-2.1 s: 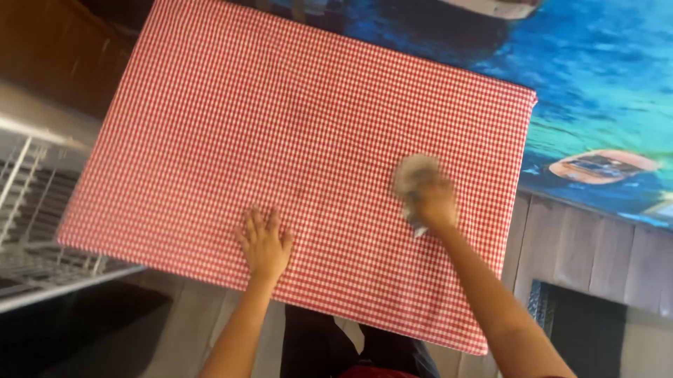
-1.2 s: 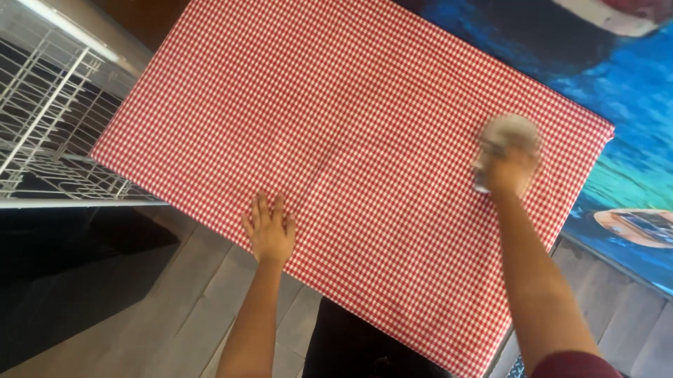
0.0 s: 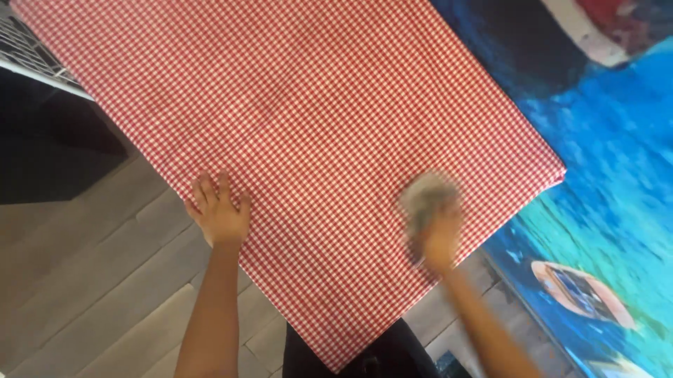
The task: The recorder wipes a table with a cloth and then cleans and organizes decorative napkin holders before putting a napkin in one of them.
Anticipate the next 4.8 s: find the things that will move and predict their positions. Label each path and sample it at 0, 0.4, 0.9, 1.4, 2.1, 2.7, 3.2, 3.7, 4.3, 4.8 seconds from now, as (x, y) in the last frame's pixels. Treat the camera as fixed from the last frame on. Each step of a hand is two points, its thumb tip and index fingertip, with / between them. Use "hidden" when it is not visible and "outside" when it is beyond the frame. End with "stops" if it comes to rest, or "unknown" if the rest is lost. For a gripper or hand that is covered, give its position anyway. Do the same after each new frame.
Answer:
gray, teal and red cleaning cloth: (429, 208) (421, 220) (384, 271) (301, 332) (325, 331) (361, 274) (282, 334) (402, 275) (394, 269) (376, 296)
left hand: (245, 191)/(220, 169) (249, 190)/(226, 168) (249, 187)/(225, 167) (362, 299)/(333, 267) (362, 291)/(335, 278) (382, 259)/(349, 245) (302, 315)/(264, 313) (426, 272)/(400, 249) (385, 272)/(345, 258) (309, 312)/(271, 314)
right hand: (425, 210)/(439, 186) (437, 219)/(443, 201) (373, 285)/(376, 260) (402, 189)/(412, 155) (402, 187)/(413, 152) (403, 184)/(417, 149) (403, 179)/(417, 145) (401, 182)/(412, 147) (405, 177)/(416, 141) (382, 326)/(356, 309)

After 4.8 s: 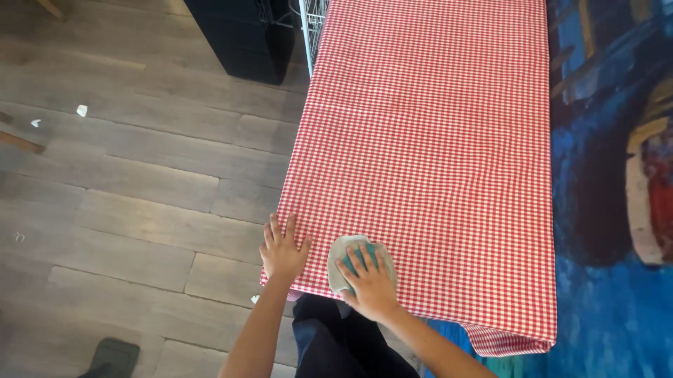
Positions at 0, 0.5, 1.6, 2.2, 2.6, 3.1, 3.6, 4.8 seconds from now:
gray, teal and red cleaning cloth: (360, 266) (498, 279) (432, 289) (426, 285) (268, 263) (419, 296) (293, 248) (353, 188)
left hand: (309, 238)/(289, 215) (306, 237)/(286, 214) (302, 235)/(282, 213) (442, 322)/(453, 290) (293, 298)/(300, 266) (438, 332)/(446, 302) (318, 249)/(308, 230) (375, 191)/(366, 172)
right hand: (344, 291)/(340, 259) (476, 288)/(493, 272) (431, 301)/(441, 277) (491, 271)/(506, 259) (495, 272)/(511, 260) (498, 272)/(514, 261) (501, 274)/(516, 262) (510, 284)/(522, 270)

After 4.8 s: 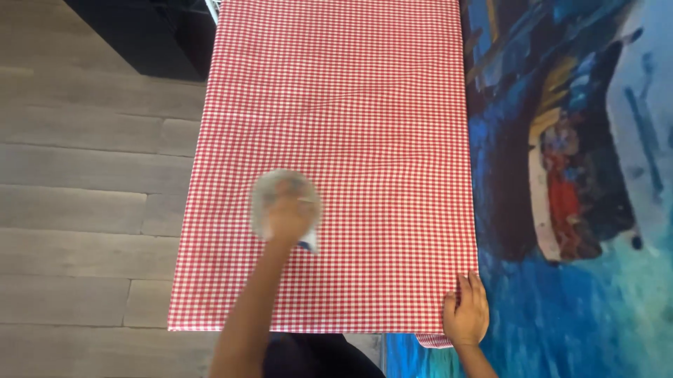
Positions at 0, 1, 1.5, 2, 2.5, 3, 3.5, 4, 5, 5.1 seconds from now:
gray, teal and red cleaning cloth: (286, 205) (316, 248) (332, 254) (377, 246) (364, 238) (351, 188) (200, 214) (316, 170) (336, 112) (408, 114)
left hand: (310, 206)/(299, 184) (343, 258)/(337, 233) (362, 270)/(358, 238) (400, 265)/(395, 234) (392, 253)/(385, 225) (375, 180)/(364, 167) (218, 196)/(201, 183) (258, 145)/(248, 127) (208, 116)/(196, 100) (209, 118)/(194, 98)
right hand: (451, 292)/(462, 275) (442, 276)/(454, 258) (435, 268)/(450, 246) (445, 267)/(452, 250) (448, 266)/(453, 246) (452, 269)/(456, 249) (442, 245)/(450, 227) (335, 174)/(333, 154) (316, 119)/(328, 101) (387, 108)/(412, 98)

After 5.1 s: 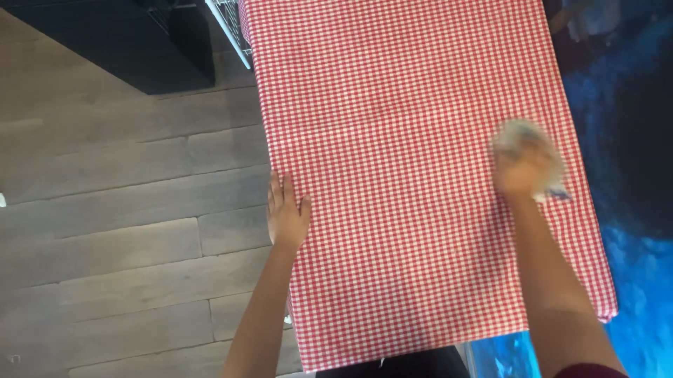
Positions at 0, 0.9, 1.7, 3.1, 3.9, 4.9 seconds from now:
gray, teal and red cleaning cloth: (527, 156) (486, 125) (383, 76) (410, 56) (523, 84) (367, 139)
left hand: (308, 197)/(286, 174) (280, 166)/(256, 147) (251, 163)/(230, 150) (266, 172)/(235, 157) (286, 118)/(255, 101) (311, 120)/(298, 94)
right hand: (499, 150)/(530, 135) (464, 123)/(484, 106) (363, 88)/(372, 63) (388, 54)/(404, 43) (499, 75)/(517, 61) (345, 138)/(357, 122)

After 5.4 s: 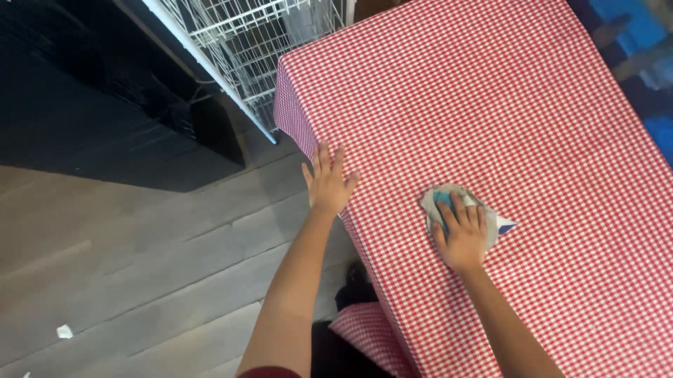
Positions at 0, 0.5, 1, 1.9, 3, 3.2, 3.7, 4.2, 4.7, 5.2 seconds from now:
gray, teal and red cleaning cloth: (459, 215) (402, 185) (489, 164) (416, 62) (470, 46) (558, 34) (407, 103) (393, 107) (491, 237) (372, 241)
left hand: (357, 172)/(339, 144) (306, 107)/(303, 87) (317, 92)/(313, 61) (320, 72)/(317, 62) (386, 59)/(387, 32) (386, 65)/(388, 35) (385, 61)/(385, 34) (386, 64)/(388, 39) (388, 71)/(389, 49) (319, 131)/(333, 108)
right hand: (436, 224)/(441, 202) (373, 182)/(393, 169) (473, 142)/(501, 145) (389, 66)/(403, 49) (449, 59)/(467, 36) (533, 14)/(559, 11) (391, 113)/(393, 96) (365, 107)/(388, 92) (477, 213)/(508, 221) (351, 230)/(368, 218)

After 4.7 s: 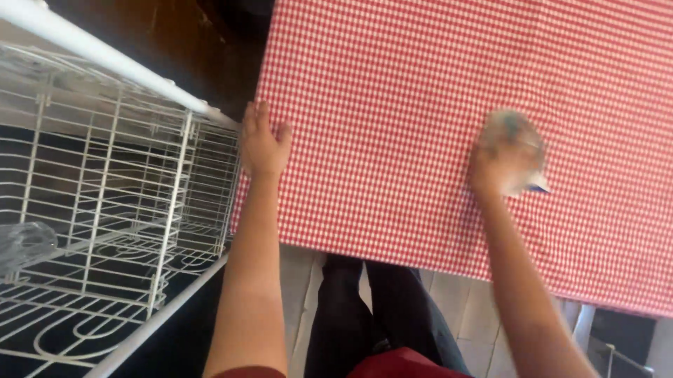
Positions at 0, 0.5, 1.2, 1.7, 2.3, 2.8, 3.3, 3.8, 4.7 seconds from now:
gray, teal and red cleaning cloth: (512, 150) (443, 261) (377, 230) (321, 243) outside hidden outside (627, 237) outside
white lace-pattern napkin holder: outside outside outside outside outside (273, 232) (461, 132) (424, 126) (471, 186)
left hand: (287, 121)/(263, 101) (306, 237)/(294, 211) (271, 322)/(261, 313) outside outside outside (463, 212)/(476, 187) (483, 156)/(511, 138) (527, 172)/(524, 150)
right hand: (481, 142)/(511, 123) (418, 269)/(419, 248) (367, 213)/(353, 209) (308, 229)/(295, 225) outside unknown

